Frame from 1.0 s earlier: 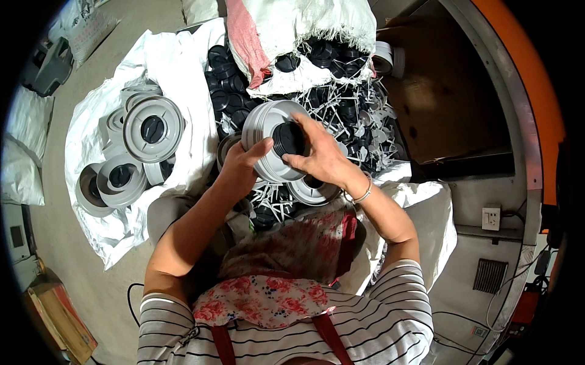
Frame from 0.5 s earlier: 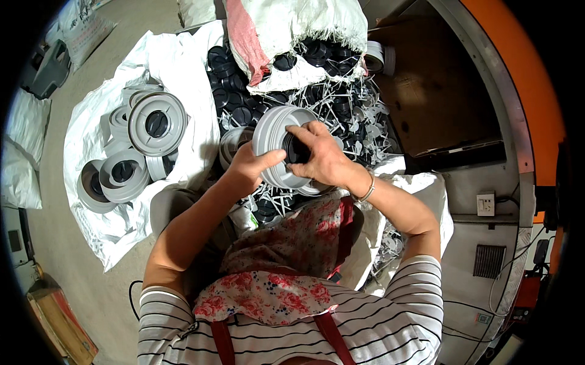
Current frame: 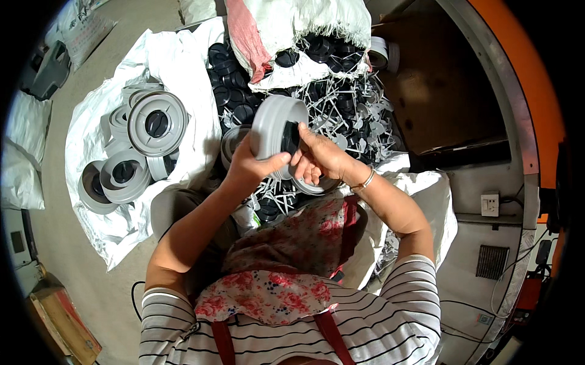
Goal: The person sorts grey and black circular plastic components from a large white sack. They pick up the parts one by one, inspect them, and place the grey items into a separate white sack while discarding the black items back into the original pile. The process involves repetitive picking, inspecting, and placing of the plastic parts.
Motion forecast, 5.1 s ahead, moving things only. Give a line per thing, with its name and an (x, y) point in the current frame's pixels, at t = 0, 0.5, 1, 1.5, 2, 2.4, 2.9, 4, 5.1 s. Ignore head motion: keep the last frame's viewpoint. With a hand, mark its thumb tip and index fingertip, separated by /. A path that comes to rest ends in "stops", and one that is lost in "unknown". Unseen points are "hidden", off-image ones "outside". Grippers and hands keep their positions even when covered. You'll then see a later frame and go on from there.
grey round plastic lid: (278, 137) (260, 132) (248, 125) (248, 125) (248, 125) (248, 125) hidden (239, 79) (113, 130)
grey round plastic lid: (316, 182) (317, 168) (296, 143) (281, 129) (286, 143) (274, 137) (213, 121) (142, 132) hidden
grey round plastic lid: (235, 146) (235, 146) (235, 146) (235, 146) (235, 146) (235, 146) hidden (194, 119) (111, 164)
black round plastic cap: (291, 138) (277, 129) (264, 120) hidden hidden hidden hidden (250, 74) (111, 125)
black round plastic cap: hidden hidden hidden (318, 104) (294, 144) (288, 135) hidden (149, 128) hidden
white woven sack of grey lids: (144, 146) (144, 146) (144, 146) (144, 146) (144, 146) (144, 146) (144, 146) (131, 149) (133, 140)
left hand: (286, 158)/(279, 133) (283, 176)/(289, 133) (296, 154)/(287, 146) (275, 125)/(280, 129) (276, 140)/(287, 132) (278, 141)/(281, 127) (225, 163)/(206, 118) (84, 166)/(81, 175) (53, 151)/(56, 159)
right hand: (293, 138)/(295, 148) (322, 162)/(336, 148) (343, 102)/(344, 94) (325, 99)/(327, 96) (302, 165)/(288, 128) (287, 150)/(300, 129) (247, 105)/(246, 111) (204, 160)/(194, 123) (186, 107)/(195, 105)

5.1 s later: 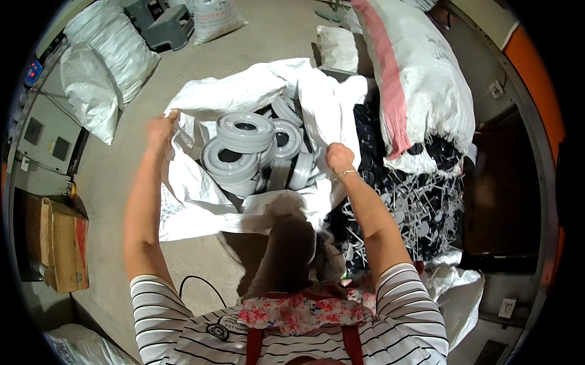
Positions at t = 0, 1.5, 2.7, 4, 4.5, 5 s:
white woven sack of grey lids: (256, 151) (291, 148) stops
left hand: (173, 111)/(170, 120) (314, 193)/(333, 183) (285, 277)/(279, 274) (329, 177)/(320, 171) outside outside
right hand: (322, 150)/(329, 152) (384, 290)/(390, 277) (389, 317)/(387, 301) outside outside outside

